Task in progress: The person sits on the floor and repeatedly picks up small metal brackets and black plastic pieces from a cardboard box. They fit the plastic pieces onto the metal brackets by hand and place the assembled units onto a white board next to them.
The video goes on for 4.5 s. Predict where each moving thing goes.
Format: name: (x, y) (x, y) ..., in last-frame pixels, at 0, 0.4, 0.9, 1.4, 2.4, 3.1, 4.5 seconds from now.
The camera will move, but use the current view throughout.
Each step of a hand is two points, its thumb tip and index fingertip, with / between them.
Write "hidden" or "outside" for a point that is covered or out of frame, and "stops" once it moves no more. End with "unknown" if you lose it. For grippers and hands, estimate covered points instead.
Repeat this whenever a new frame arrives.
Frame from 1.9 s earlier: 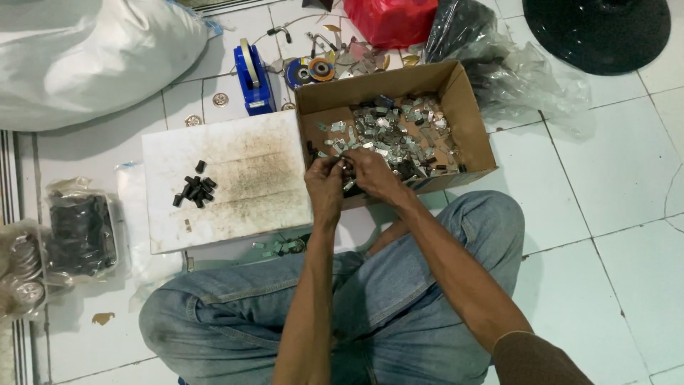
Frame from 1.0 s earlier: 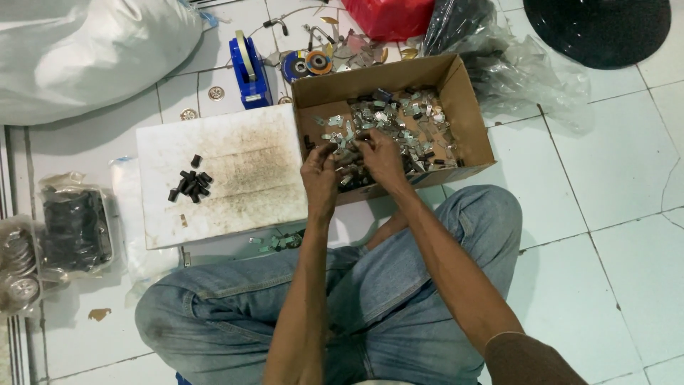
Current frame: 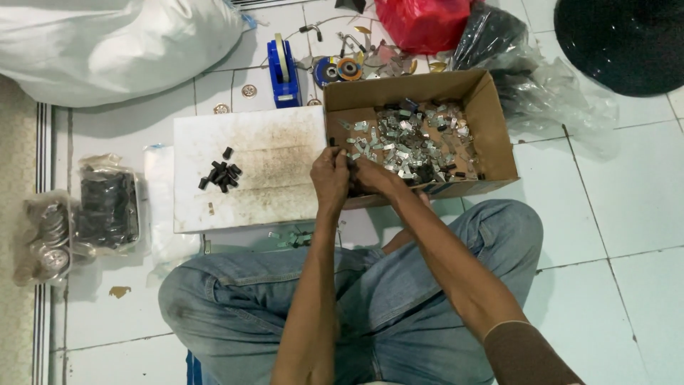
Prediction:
left hand: (343, 151)/(346, 149) (344, 155)/(347, 154) (344, 157)/(347, 155) (341, 155)/(347, 155) (343, 156)/(348, 157) (365, 174)/(364, 163) (360, 167)/(363, 161)
right hand: (351, 182)/(348, 177) (348, 170)/(341, 177) (356, 187)/(355, 179) (358, 194)/(356, 192) (374, 191)/(365, 191) (370, 170)/(366, 166) (372, 156)/(370, 153)

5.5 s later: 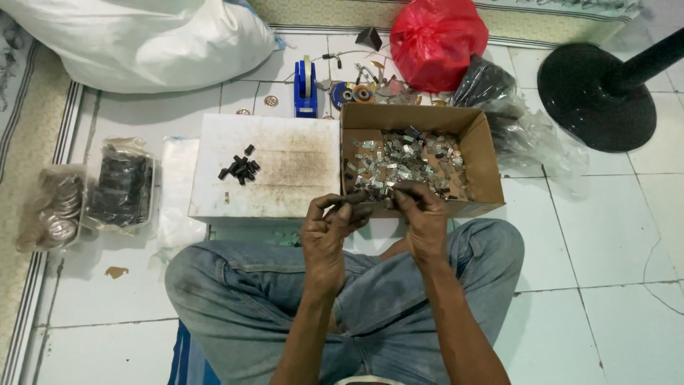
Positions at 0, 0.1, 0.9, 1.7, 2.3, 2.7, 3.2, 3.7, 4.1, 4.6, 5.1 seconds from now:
black plastic piece: (348, 201) (347, 207) (309, 245) (297, 223) (309, 230) (325, 229) (327, 221) (323, 230) (331, 233) (334, 243) (330, 244)
small metal bracket: (391, 188) (391, 195) (321, 244) (310, 222) (320, 228) (333, 227) (334, 230) (343, 229) (339, 234) (343, 242) (338, 245)
left hand: (347, 203)/(345, 196) (345, 211)/(342, 204) (308, 249)/(305, 237) (302, 231)/(298, 222) (313, 236)/(308, 228) (319, 232)/(320, 227) (328, 228)/(328, 211) (330, 235)/(323, 220) (335, 238)/(330, 227) (337, 246)/(332, 233) (339, 253)/(334, 242)
right hand: (398, 190)/(398, 185) (403, 197)/(401, 193) (327, 251)/(332, 240) (319, 229)/(318, 224) (330, 236)/(329, 234) (339, 234)/(342, 226) (342, 229)/(342, 229) (353, 229)/(355, 228) (345, 235)/(347, 232) (347, 242)/(351, 240) (340, 246)/(339, 244)

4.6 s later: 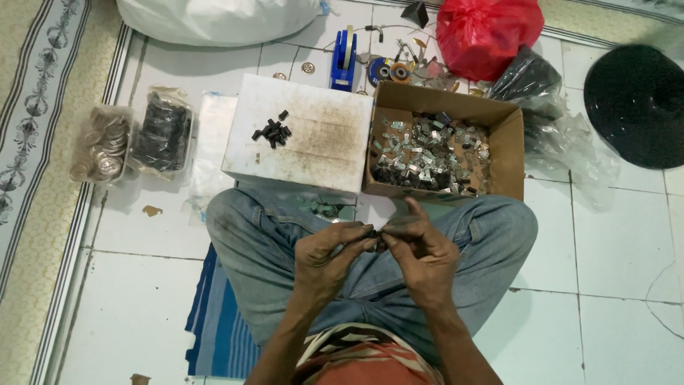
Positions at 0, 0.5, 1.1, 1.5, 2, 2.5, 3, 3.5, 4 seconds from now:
black plastic piece: (372, 234) (369, 238) (368, 233) (370, 221) (359, 221) (287, 147) (279, 142) stops
left hand: (372, 237)/(370, 222) (373, 243)/(370, 232) (374, 240)/(374, 228) (373, 223)/(370, 209) (362, 224)/(360, 216) (298, 145)/(290, 138) (292, 138)/(287, 129) (348, 172)/(352, 166) (354, 171)/(360, 165)
right hand: (383, 234)/(388, 233) (376, 238)/(376, 236) (371, 227)/(370, 232) (378, 217)/(378, 215) (364, 221)/(360, 219) (334, 165)/(330, 155) (393, 157)/(389, 150) (383, 164)/(384, 161) (386, 167)/(383, 161)

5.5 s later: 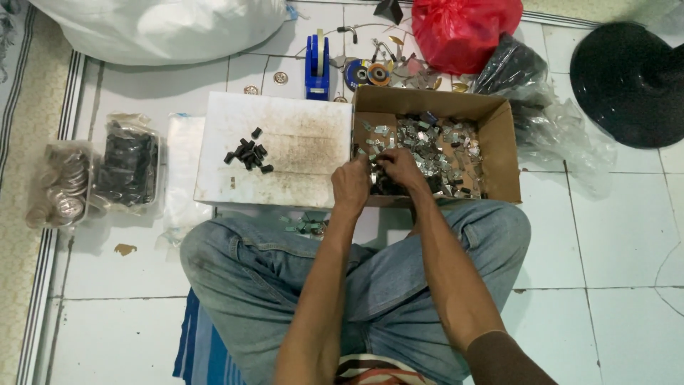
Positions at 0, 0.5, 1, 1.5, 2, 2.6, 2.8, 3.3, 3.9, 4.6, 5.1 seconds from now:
black plastic piece: hidden hidden hidden hidden hidden (386, 192) (395, 215) (390, 247) (409, 259) (413, 266) (411, 273)
small metal bracket: hidden hidden hidden hidden hidden (405, 159) (420, 186) (427, 248) (424, 260) (422, 265) hidden
left hand: (360, 170)/(366, 162) (357, 175)/(357, 163) (366, 169)/(363, 159) (371, 172)/(368, 155) (377, 179)/(379, 168) (395, 198)/(387, 182) (395, 225)/(394, 208) (391, 262)/(381, 235) (408, 267)/(406, 251) (413, 276)/(412, 259) (415, 286)/(411, 276)
right hand: (378, 163)/(374, 160) (373, 165)/(375, 165) (382, 163)/(384, 165) (378, 169)/(379, 160) (382, 166)/(380, 156) (412, 165)/(409, 157) (420, 190)/(424, 180) (433, 249)/(441, 240) (433, 264)/(438, 258) (429, 270)/(430, 267) (424, 280)/(423, 285)

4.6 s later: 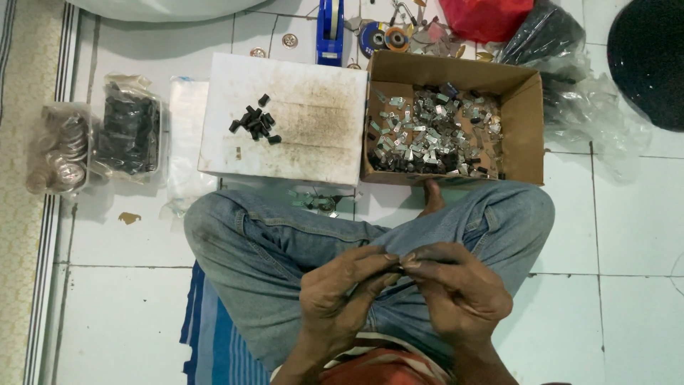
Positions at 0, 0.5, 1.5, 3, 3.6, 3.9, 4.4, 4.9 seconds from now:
black plastic piece: (393, 264) (391, 271) (361, 209) hidden hidden hidden hidden hidden
left hand: (393, 275)/(392, 258) (394, 285)/(390, 275) (366, 211)/(361, 198) (368, 133)/(376, 126) (373, 133)/(380, 130) (371, 134)/(379, 128) (369, 137)/(376, 128) (380, 150)/(387, 145)
right hand: (411, 268)/(411, 266) (405, 278)/(402, 284) (368, 202)/(363, 197) (389, 150)/(386, 147) (383, 148)/(382, 149) (374, 147)/(374, 141) (374, 155)/(374, 152) (437, 137)/(432, 127)

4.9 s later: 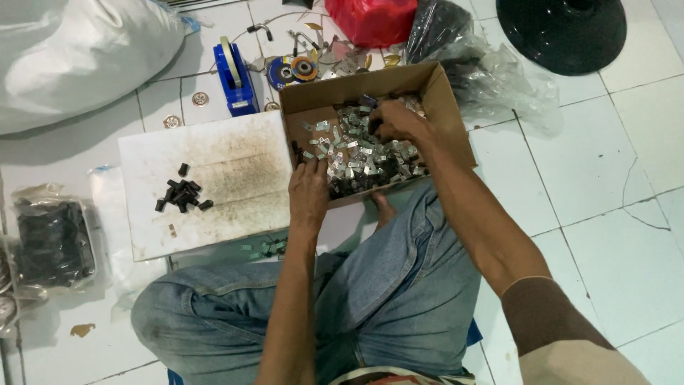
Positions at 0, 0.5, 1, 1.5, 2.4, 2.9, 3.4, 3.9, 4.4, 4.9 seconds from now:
black plastic piece: hidden hidden hidden hidden hidden hidden (315, 185) (301, 208) (311, 277) (320, 296)
small metal bracket: hidden hidden hidden hidden hidden hidden (325, 166) (323, 167) (332, 255) (332, 293)
left hand: (321, 173)/(327, 166) (327, 179)/(330, 183) (327, 177)/(328, 183) (319, 179)/(328, 167) (313, 179)/(312, 146) (326, 183)/(325, 161) (318, 188)/(316, 177) (308, 212)/(299, 200) (311, 285)/(303, 267) (314, 303)/(311, 289)
right hand: (375, 142)/(369, 133) (367, 133)/(368, 125) (352, 171)/(351, 167) (335, 173)/(331, 168) (323, 170)/(330, 171) (329, 178)/(337, 172) (341, 169)/(329, 169) (331, 165)/(323, 156) (344, 253)/(336, 248) (338, 290)/(338, 288)

